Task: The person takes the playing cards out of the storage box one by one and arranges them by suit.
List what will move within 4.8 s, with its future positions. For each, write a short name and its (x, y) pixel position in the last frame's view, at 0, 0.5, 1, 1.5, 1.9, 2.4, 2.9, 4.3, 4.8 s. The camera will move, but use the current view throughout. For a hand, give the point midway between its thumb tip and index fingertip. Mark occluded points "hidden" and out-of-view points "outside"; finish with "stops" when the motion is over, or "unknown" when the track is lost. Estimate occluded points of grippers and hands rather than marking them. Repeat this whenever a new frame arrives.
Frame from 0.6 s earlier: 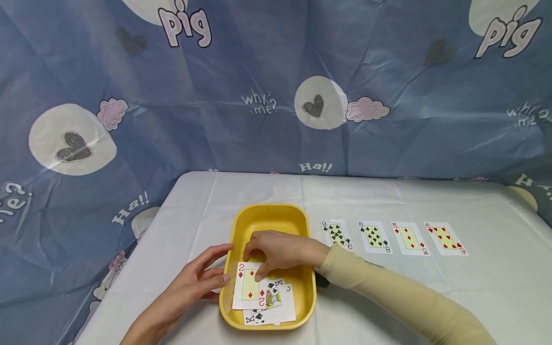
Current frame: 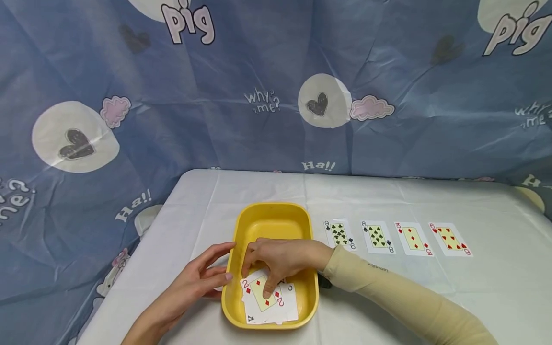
two of diamonds card: (263, 292) (259, 267) (256, 242) (268, 236) (279, 234) (314, 239) (378, 257) (440, 285) (440, 285)
right hand: (248, 288) (245, 260) (249, 227) (263, 220) (276, 217) (306, 223) (368, 240) (414, 256) (361, 245)

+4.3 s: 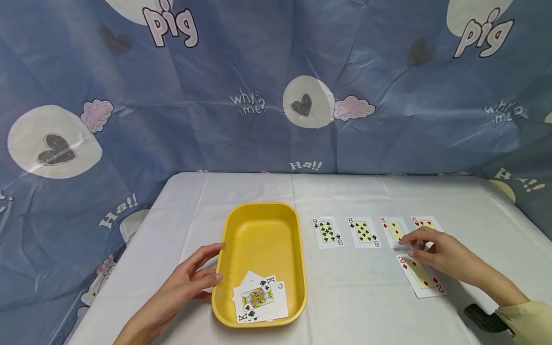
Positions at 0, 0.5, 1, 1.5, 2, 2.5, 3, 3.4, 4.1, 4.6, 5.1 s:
king of spades card: (258, 298) (258, 298) (258, 298) (258, 298) (257, 298) (252, 282) (252, 275) (251, 255) (257, 218) (309, 228) (360, 255)
right hand: (398, 249) (347, 241) (292, 249) (247, 271) (241, 295) (238, 282) (242, 275) (242, 244) (260, 206) (307, 214) (355, 239)

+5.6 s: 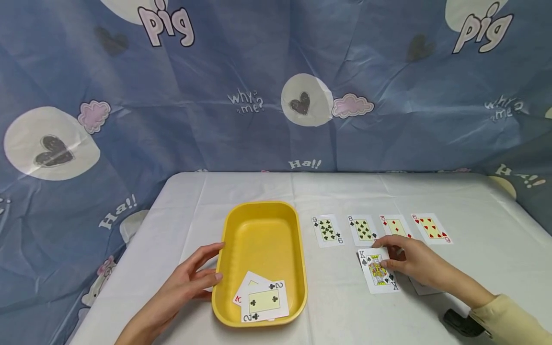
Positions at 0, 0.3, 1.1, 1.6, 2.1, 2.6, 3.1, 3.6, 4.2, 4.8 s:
two of clubs card: (264, 301) (264, 301) (264, 301) (264, 301) (264, 301) (260, 305) (254, 293) (242, 267) (261, 245) (324, 249)
right hand: (370, 256) (372, 260) (332, 246) (277, 256) (240, 286) (239, 303) (240, 285) (237, 250) (262, 227) (323, 232)

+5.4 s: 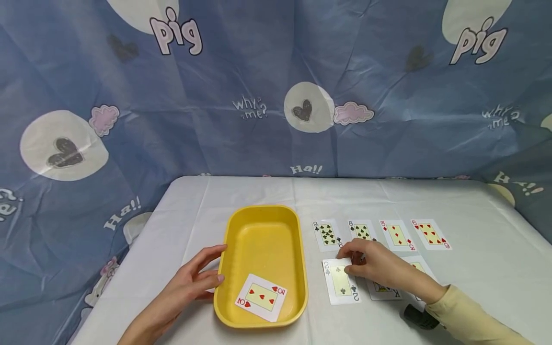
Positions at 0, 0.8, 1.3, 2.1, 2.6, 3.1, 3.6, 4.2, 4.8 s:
three of hearts card: (261, 297) (261, 297) (260, 299) (256, 293) (249, 266) (254, 253) (291, 240) (355, 238) (417, 250)
right hand: (337, 265) (278, 257) (245, 293) (245, 289) (244, 253) (252, 240) (291, 225) (356, 223) (414, 234)

